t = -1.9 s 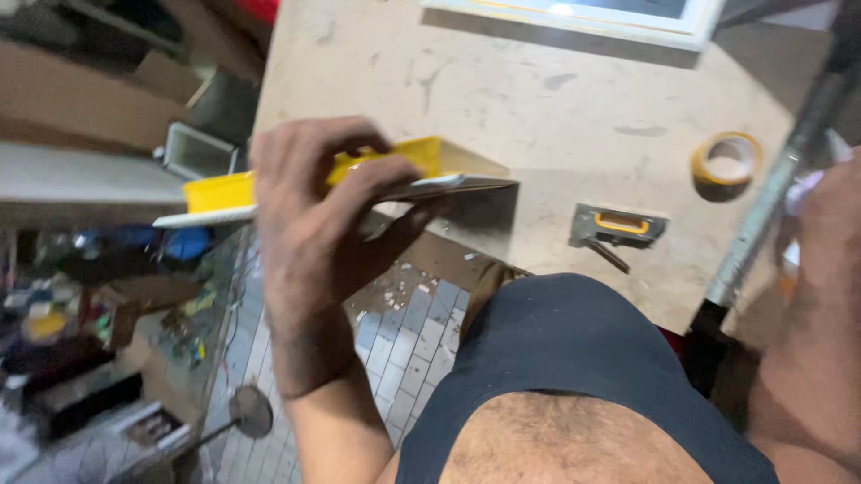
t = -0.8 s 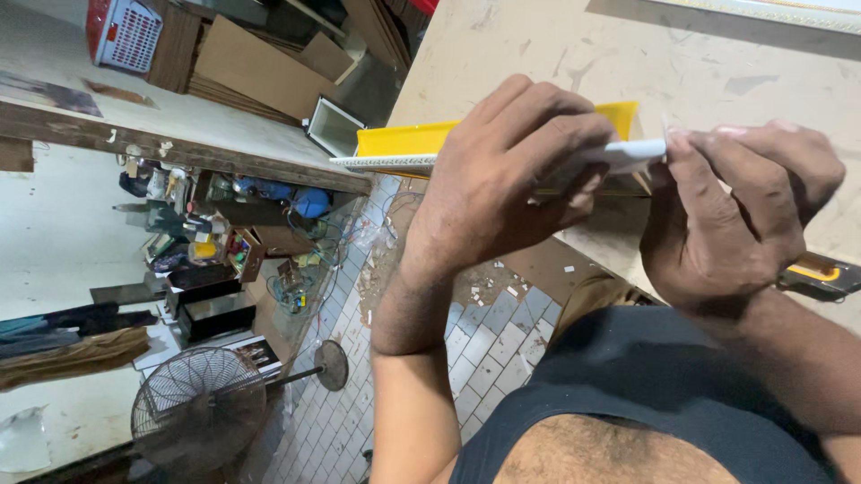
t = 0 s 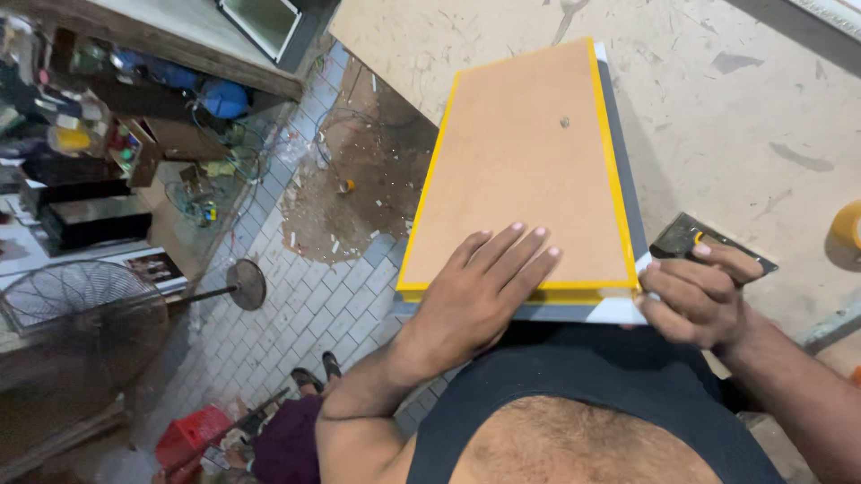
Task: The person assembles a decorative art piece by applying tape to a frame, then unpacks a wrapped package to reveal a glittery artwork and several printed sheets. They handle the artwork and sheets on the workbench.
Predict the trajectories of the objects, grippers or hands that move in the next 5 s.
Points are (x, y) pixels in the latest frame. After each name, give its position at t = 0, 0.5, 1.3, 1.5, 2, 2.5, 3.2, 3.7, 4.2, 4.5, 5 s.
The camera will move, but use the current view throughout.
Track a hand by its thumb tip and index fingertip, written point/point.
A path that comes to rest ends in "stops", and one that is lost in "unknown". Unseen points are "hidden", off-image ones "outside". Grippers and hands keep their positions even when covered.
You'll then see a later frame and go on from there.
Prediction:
white sword display frame with yellow-taped back: (522, 181) (521, 145) (526, 158) (527, 159) (526, 158) (528, 159) (531, 81) (555, 82) (573, 81) (561, 92) (594, 78)
metal staple gun with yellow grip: (710, 249) (710, 249) (658, 240) (644, 241) (647, 243) (734, 249) stops
white paper corner protector: (626, 307) (621, 217) (622, 218) (619, 218) (620, 219) (625, 198) hidden hidden hidden hidden hidden
white paper corner protector: hidden hidden hidden hidden hidden hidden hidden hidden (789, 189) (782, 211) (731, 162)
left hand: (510, 301)/(546, 251) (577, 242)/(605, 205) (615, 236)/(615, 216) (611, 234)/(616, 216) (616, 233)/(618, 210) (478, 159)/(446, 143) (569, 105)/(553, 101) (678, 205)/(679, 168) (693, 172)/(730, 151) (678, 181)/(726, 162) (723, 160)/(759, 123)
right hand: (630, 301)/(647, 300) (633, 239)/(623, 231) (650, 254)/(672, 254) (626, 246)/(654, 251) (623, 245)/(652, 252) (603, 249)/(611, 219) outside outside (792, 231)/(795, 238) (773, 245)/(781, 248) (716, 183)/(737, 192)

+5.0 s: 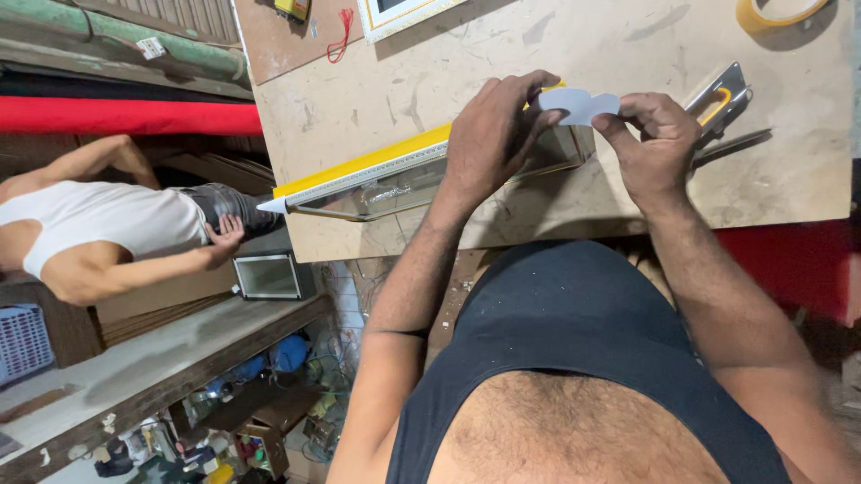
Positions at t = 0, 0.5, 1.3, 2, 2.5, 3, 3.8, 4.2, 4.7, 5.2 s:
white sword display frame with yellow-taped back: (424, 168) (425, 167) (419, 212) (429, 190) (433, 190) (433, 192) (441, 187) (451, 144) outside outside
metal staple gun with yellow grip: (713, 110) (713, 110) (713, 110) (713, 110) (698, 156) (627, 182) (705, 145) (713, 147) stops
white paper corner protector: hidden hidden (522, 123) (501, 70) (510, 67) (515, 70) (497, 64) hidden hidden hidden
white paper corner protector: (579, 106) (577, 107) (577, 219) (580, 172) (583, 170) (585, 170) (578, 172) (521, 28) hidden hidden
left hand: (561, 119)/(550, 81) (555, 118)/(548, 94) (434, 253)/(424, 230) (570, 211)/(567, 158) (581, 187)/(574, 164) (583, 184)/(576, 164) (447, 254)/(452, 220) (393, 257)/(378, 215) (636, 227)/(640, 168) outside
right hand: (598, 118)/(619, 108) (587, 111)/(612, 97) (589, 218)/(591, 215) (591, 182)/(583, 179) (672, 189)/(683, 153) (599, 197)/(629, 193) (618, 177)/(650, 164) (593, 183)/(614, 166) outside/(847, 251) outside

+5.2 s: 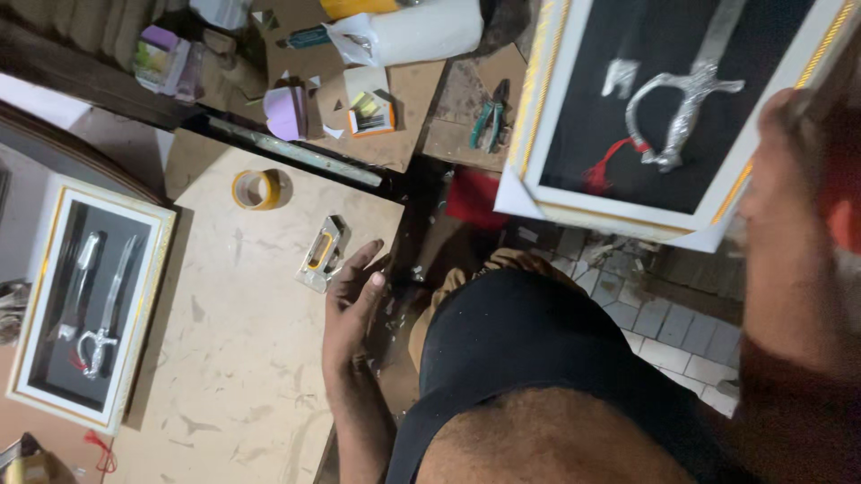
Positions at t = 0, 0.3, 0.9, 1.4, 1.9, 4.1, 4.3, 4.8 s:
white sword display frame with yellow-taped back: (679, 60) (783, 24) (658, 133) hidden hidden hidden hidden hidden
white sword display frame with yellow-taped back: (91, 304) (91, 304) (91, 304) (91, 304) (94, 315) outside outside outside
white paper corner protector: hidden hidden hidden hidden hidden (80, 305) (45, 425) outside
left hand: (380, 277)/(373, 247) (358, 279)/(357, 262) (301, 323)/(302, 309) (218, 431)/(223, 417) outside/(215, 478) outside outside outside
right hand: (774, 100)/(772, 98) (858, 61)/outside unknown

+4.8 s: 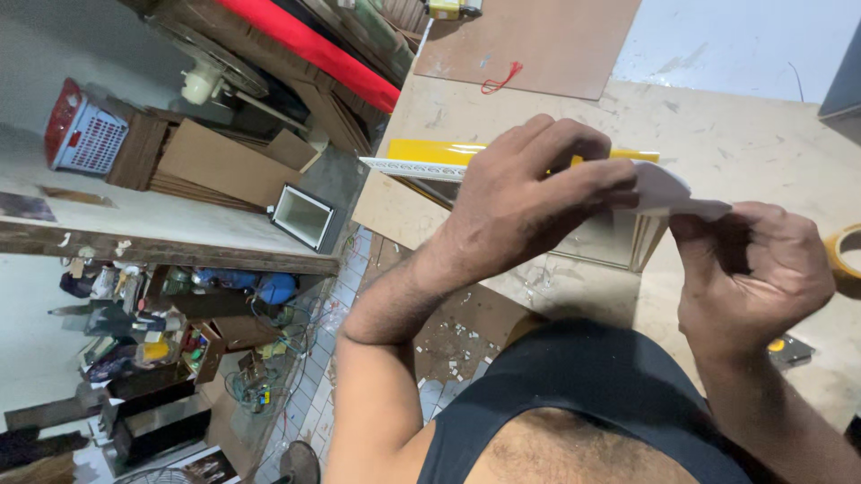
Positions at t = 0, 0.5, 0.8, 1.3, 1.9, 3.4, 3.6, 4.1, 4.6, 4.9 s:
white sword display frame with yellow-taped back: (518, 195) (493, 260) (468, 327) (509, 274) (533, 272) (542, 273) (531, 284) (500, 237) (535, 228) (563, 209)
white paper corner protector: (666, 195) (638, 297) (586, 410) (638, 346) (648, 319) (643, 316) hidden hidden hidden hidden
left hand: (609, 200)/(632, 160) (598, 317)/(607, 276) (552, 415)/(555, 380) (590, 356)/(595, 326) (647, 335)/(641, 310) (505, 291)/(471, 287) (516, 299)/(489, 294) (558, 258)/(534, 251) (666, 296)/(654, 269) (701, 262)/(701, 231)
right hand: (682, 218)/(723, 215) (617, 304)/(646, 284) (581, 415)/(596, 398) (658, 350)/(646, 346) (668, 341)/(654, 323) (643, 356)/(636, 325) (635, 345)/(615, 313) outside outside (815, 284)/(828, 284)

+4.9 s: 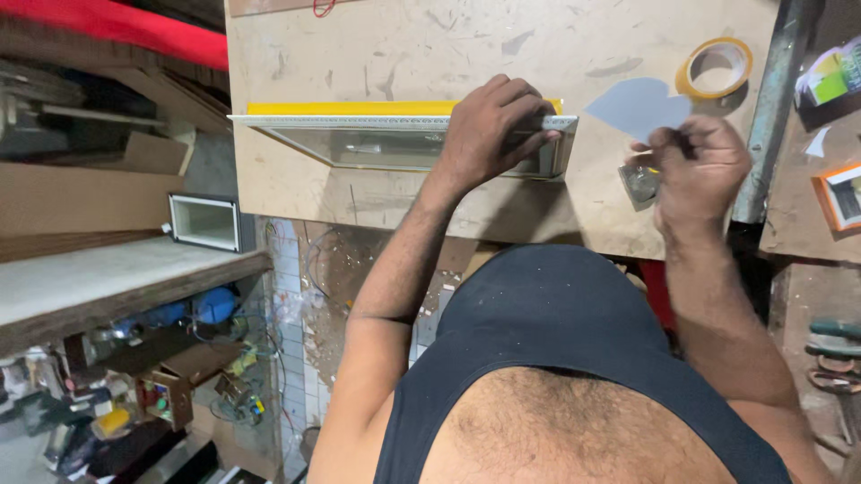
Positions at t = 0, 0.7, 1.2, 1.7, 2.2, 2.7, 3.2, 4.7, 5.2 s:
white sword display frame with yellow-taped back: (404, 138) (412, 128) (383, 160) (400, 181) (412, 175) (411, 177) (410, 178) (345, 259) (340, 226)
metal staple gun with yellow grip: (646, 177) (646, 177) (646, 177) (646, 177) (646, 177) (658, 166) (570, 192) (634, 182) (634, 182)
white paper corner protector: hidden hidden hidden (492, 100) (475, 68) (484, 72) (489, 76) hidden hidden
white paper corner protector: (638, 108) (567, 108) (540, 177) (524, 209) (538, 178) (540, 179) (542, 181) (465, 156) hidden
left hand: (555, 145)/(544, 112) (544, 118)/(547, 90) (516, 196)/(521, 159) (422, 230)/(414, 205) (489, 237)/(490, 175) (537, 194)/(533, 172) (538, 193)/(533, 174) (382, 304)/(356, 312) (386, 209)/(331, 227)
right hand: (660, 127)/(671, 123) (577, 130)/(605, 124) (530, 188)/(549, 171) (541, 212)/(537, 211) (548, 189)/(545, 189) (605, 211)/(624, 163) (563, 205)/(588, 203) (546, 153)/(540, 119) (818, 90)/(832, 81)

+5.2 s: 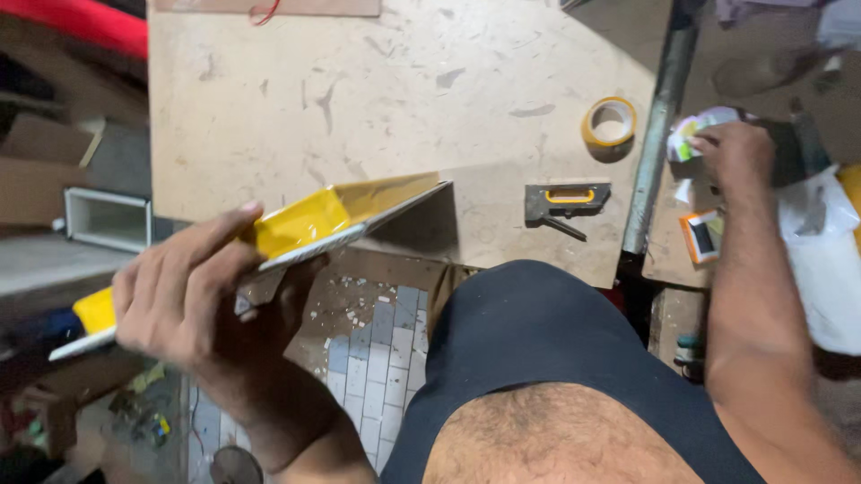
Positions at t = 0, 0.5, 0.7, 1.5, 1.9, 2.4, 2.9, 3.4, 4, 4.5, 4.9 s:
white sword display frame with yellow-taped back: (262, 249) (208, 258) (202, 266) (226, 284) (319, 332) (343, 215) (370, 215) (382, 225) (383, 223) (375, 223) (303, 226)
metal staple gun with yellow grip: (566, 202) (566, 202) (566, 202) (566, 202) (566, 202) (566, 202) (566, 202) (516, 217) (503, 223) (570, 182) (570, 182)
white paper corner protector: hidden hidden hidden hidden hidden (226, 201) hidden hidden hidden hidden (148, 234)
white paper corner protector: (700, 134) (502, 100) (343, 148) (347, 230) (410, 412) (465, 240) (475, 223) (474, 220) (472, 221) (459, 209) hidden
left hand: (311, 234)/(254, 249) (330, 196)/(269, 166) (308, 211)/(232, 165) (340, 263)/(295, 229) (295, 394)/(268, 368) (427, 284)/(422, 247) (478, 245)/(467, 216) (478, 234)/(465, 222) (481, 235)/(467, 219) (344, 249)/(312, 255) (344, 230)/(327, 231)
right hand: (690, 145)/(700, 138) (557, 116)/(555, 115) (415, 153)/(430, 133) (361, 254)/(376, 216) (417, 430)/(426, 387) (479, 241)/(474, 240) (492, 227)/(477, 224) (531, 231)/(545, 216) (486, 235)/(512, 229) (470, 256)/(451, 232) (486, 217)/(468, 185)

